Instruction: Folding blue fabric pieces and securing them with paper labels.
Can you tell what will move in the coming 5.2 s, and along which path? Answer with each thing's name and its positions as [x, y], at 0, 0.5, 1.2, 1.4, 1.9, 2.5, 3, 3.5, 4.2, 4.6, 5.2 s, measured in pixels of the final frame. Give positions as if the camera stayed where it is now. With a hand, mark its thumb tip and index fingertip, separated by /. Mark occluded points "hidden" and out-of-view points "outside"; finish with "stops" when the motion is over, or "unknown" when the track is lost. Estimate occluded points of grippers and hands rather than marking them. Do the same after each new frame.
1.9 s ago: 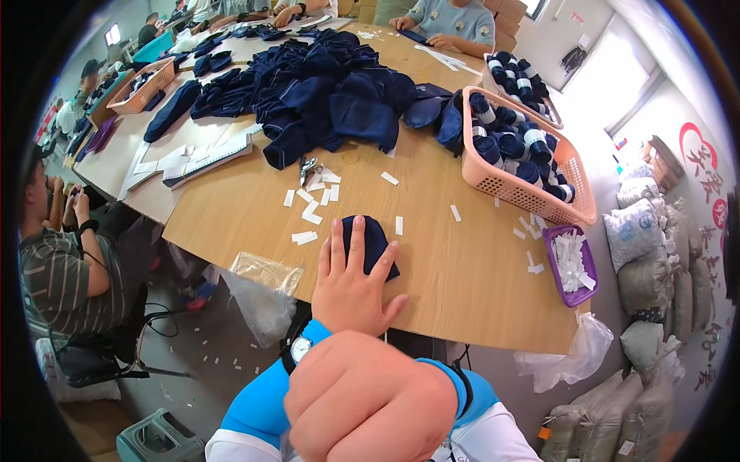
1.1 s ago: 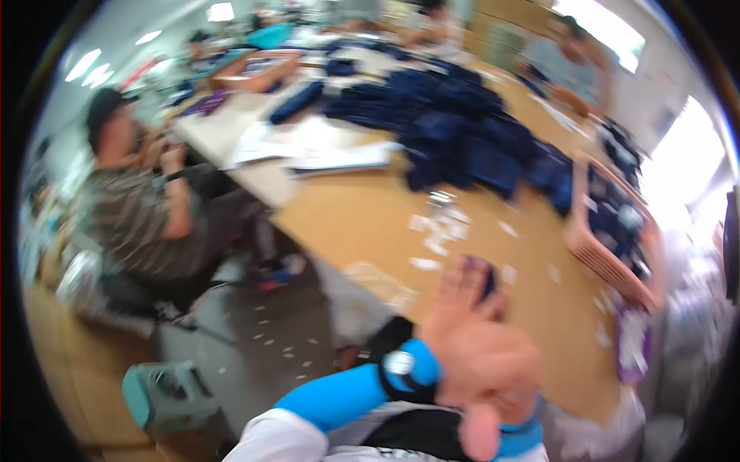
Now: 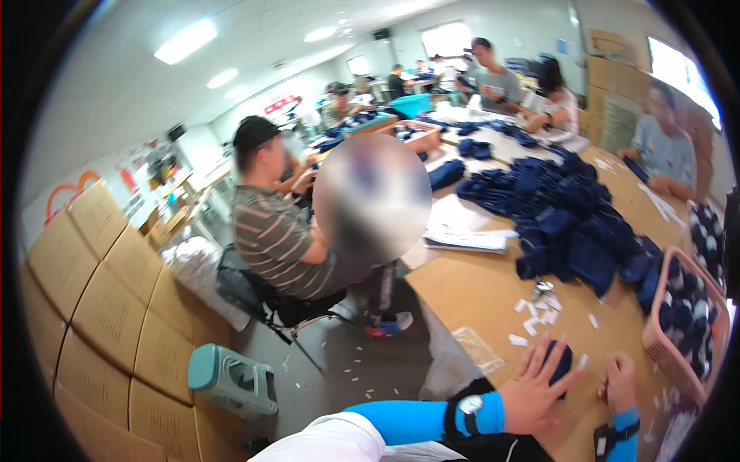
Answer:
navy satin eye mask: [634, 262] [634, 262] [646, 259] [595, 385] [622, 353] [628, 354] [590, 361] [591, 361] [599, 354] [593, 357] [621, 345]
left hand: [553, 418]/[582, 359] [619, 312]/[626, 290] [636, 249]/[637, 236] [604, 368]/[629, 346] [609, 379]/[621, 352] [571, 387]/[569, 384] [598, 389]/[610, 362] [592, 394]/[603, 377] [600, 389]/[611, 370] [591, 397]/[600, 380] [531, 413]/[552, 376]
right hand: [608, 355]/[607, 369] [597, 352]/[595, 371] [609, 347]/[603, 359] [630, 366]/[617, 330] [623, 369]/[603, 352] [648, 337]/[631, 333] [623, 360]/[597, 345] [622, 356]/[594, 362] [631, 356]/[604, 357] [613, 365]/[593, 368] [642, 347]/[617, 342]

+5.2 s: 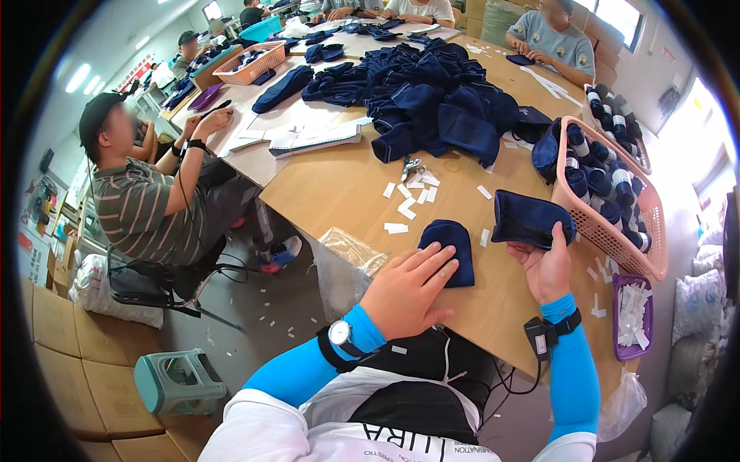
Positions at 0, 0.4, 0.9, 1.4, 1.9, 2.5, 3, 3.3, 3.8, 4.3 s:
folded navy fabric piece: [447, 253] [443, 280] [416, 272] [407, 261] [424, 229] [457, 288] [454, 289] [456, 245] [462, 266] [470, 276]
navy satin eye mask: [533, 219] [531, 224] [495, 274] [484, 256] [478, 257] [481, 266] [478, 274] [466, 284] [474, 277] [471, 276]
left hand: [447, 309]/[456, 263] [435, 319]/[459, 291] [396, 307]/[426, 291] [402, 294]/[417, 273] [420, 242]/[426, 215] [446, 328]/[463, 298] [439, 317]/[456, 293] [433, 271]/[446, 247] [441, 296]/[470, 275] [442, 302]/[473, 287]
right hand: [560, 220]/[527, 217] [551, 225]/[528, 221] [521, 350]/[530, 334] [487, 296]/[502, 262] [509, 281]/[527, 263] [496, 301]/[500, 299] [480, 313]/[481, 304] [483, 303]/[483, 297] [474, 313]/[475, 305] [465, 327]/[469, 317]

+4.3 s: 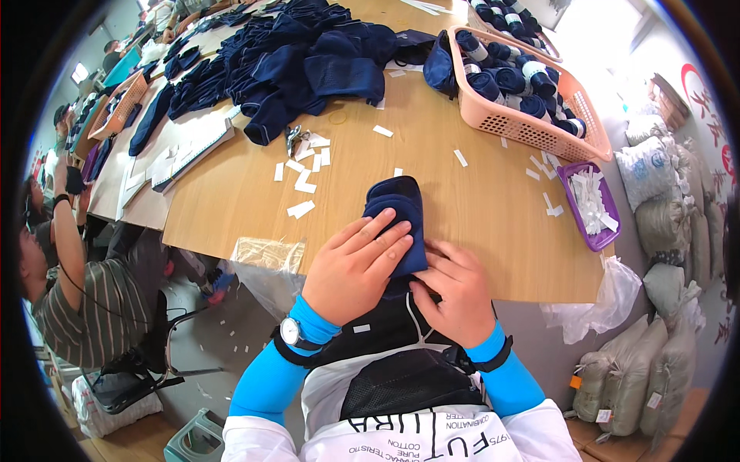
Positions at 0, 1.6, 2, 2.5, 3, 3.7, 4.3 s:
folded navy fabric piece: [397, 236] [397, 263] [394, 261] [394, 265] [397, 263] [396, 265] [407, 266]
navy satin eye mask: [402, 225] [402, 240] [399, 233] [392, 231] [396, 235] [394, 244] [399, 244]
left hand: [384, 266]/[409, 238] [402, 283]/[404, 234] [388, 261]/[395, 212] [378, 306]/[401, 272] [390, 291]/[396, 274] [385, 296]/[392, 275] [396, 262]/[389, 259]
right hand: [420, 282]/[419, 269] [427, 298]/[422, 286] [424, 297]/[421, 287] [426, 296]/[421, 286] [414, 293]/[419, 282] [409, 266]/[425, 276] [412, 277]/[419, 257]

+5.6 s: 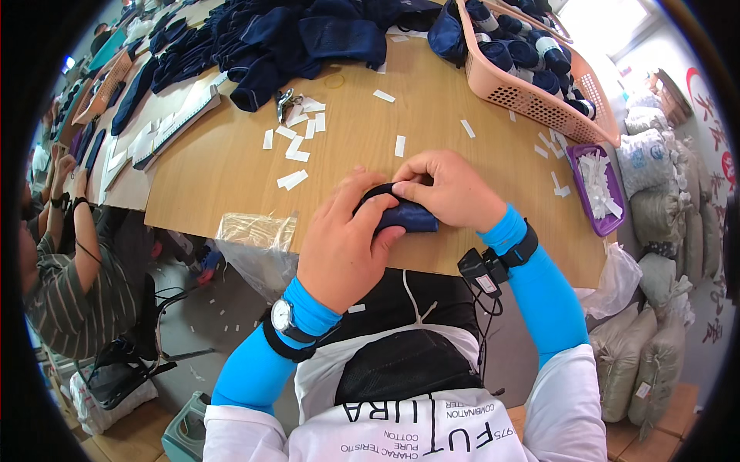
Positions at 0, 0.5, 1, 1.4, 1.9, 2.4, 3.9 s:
navy satin eye mask: [402, 214] [400, 231] [399, 238] [418, 239] [480, 230] [489, 225] [493, 232]
left hand: [393, 231]/[387, 203] [391, 241]/[383, 223] [393, 232]/[393, 223] [417, 213]/[412, 210] [260, 219]/[247, 169] [127, 180]/[126, 154] [217, 108]/[203, 107]
right hand: [399, 191]/[399, 192] [410, 245]/[406, 219] [403, 242]/[403, 221] [437, 212]/[427, 224] [508, 208]/[490, 217] [516, 208]/[502, 209] [521, 212]/[506, 217]

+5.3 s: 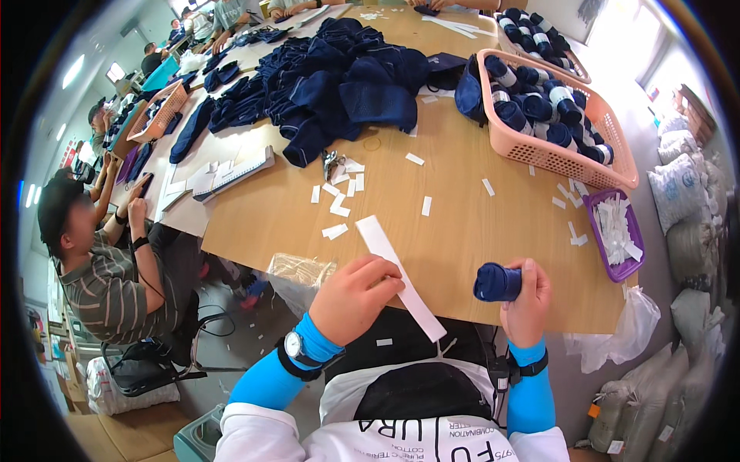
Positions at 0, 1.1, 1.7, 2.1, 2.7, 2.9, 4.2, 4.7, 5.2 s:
navy satin eye mask: [502, 283] [478, 274] [470, 286] [474, 287] [494, 261] [478, 303] [453, 324] [470, 319] [473, 317]
white paper label strip with blue edge: [400, 278] [469, 308] [466, 312] [464, 313] [481, 306] [473, 323] [451, 291] [444, 342] [446, 331]
left hand: [387, 293]/[397, 286] [469, 311]/[459, 307] [475, 313]/[475, 291] [472, 310]/[470, 281] [468, 367]/[451, 344] [437, 283]/[451, 334] [452, 340]/[462, 308] [450, 332]/[461, 320] [456, 332]/[462, 326]
right hand: [532, 259]/[508, 271] [515, 263]/[496, 269] [509, 284]/[490, 277] [500, 317]/[497, 278] [521, 275]/[507, 254] [497, 314]/[504, 280] [456, 336]/[477, 300] [454, 331]/[474, 297] [455, 327]/[474, 298]

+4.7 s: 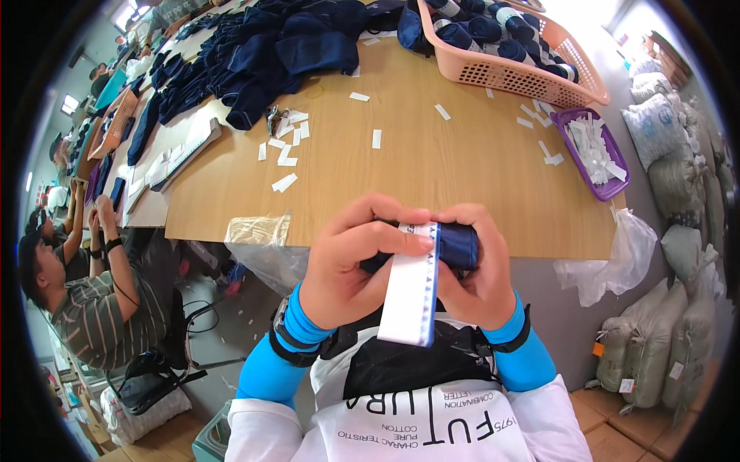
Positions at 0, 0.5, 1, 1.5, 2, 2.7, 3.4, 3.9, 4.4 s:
navy satin eye mask: [437, 246] [440, 243] [434, 236] [418, 258] [422, 260] [449, 225] [447, 277] [443, 270] [441, 280]
white paper label strip with blue edge: [412, 277] [411, 263] [418, 238] [413, 269] [414, 262] [453, 217] [448, 279] [447, 270] [443, 280]
left hand: [417, 264]/[425, 247] [423, 264]/[427, 253] [424, 262]/[432, 245] [415, 275]/[418, 246] [411, 283]/[423, 255] [445, 236]/[445, 201] [447, 307]/[448, 272] [445, 313]/[445, 270] [440, 324]/[441, 285]
right hand: [422, 263]/[437, 220] [422, 258]/[437, 220] [419, 246]/[435, 214] [415, 277]/[428, 220] [411, 281]/[435, 243] [450, 244]/[460, 192] [431, 325]/[456, 245] [431, 298]/[454, 235] [427, 317]/[448, 257]

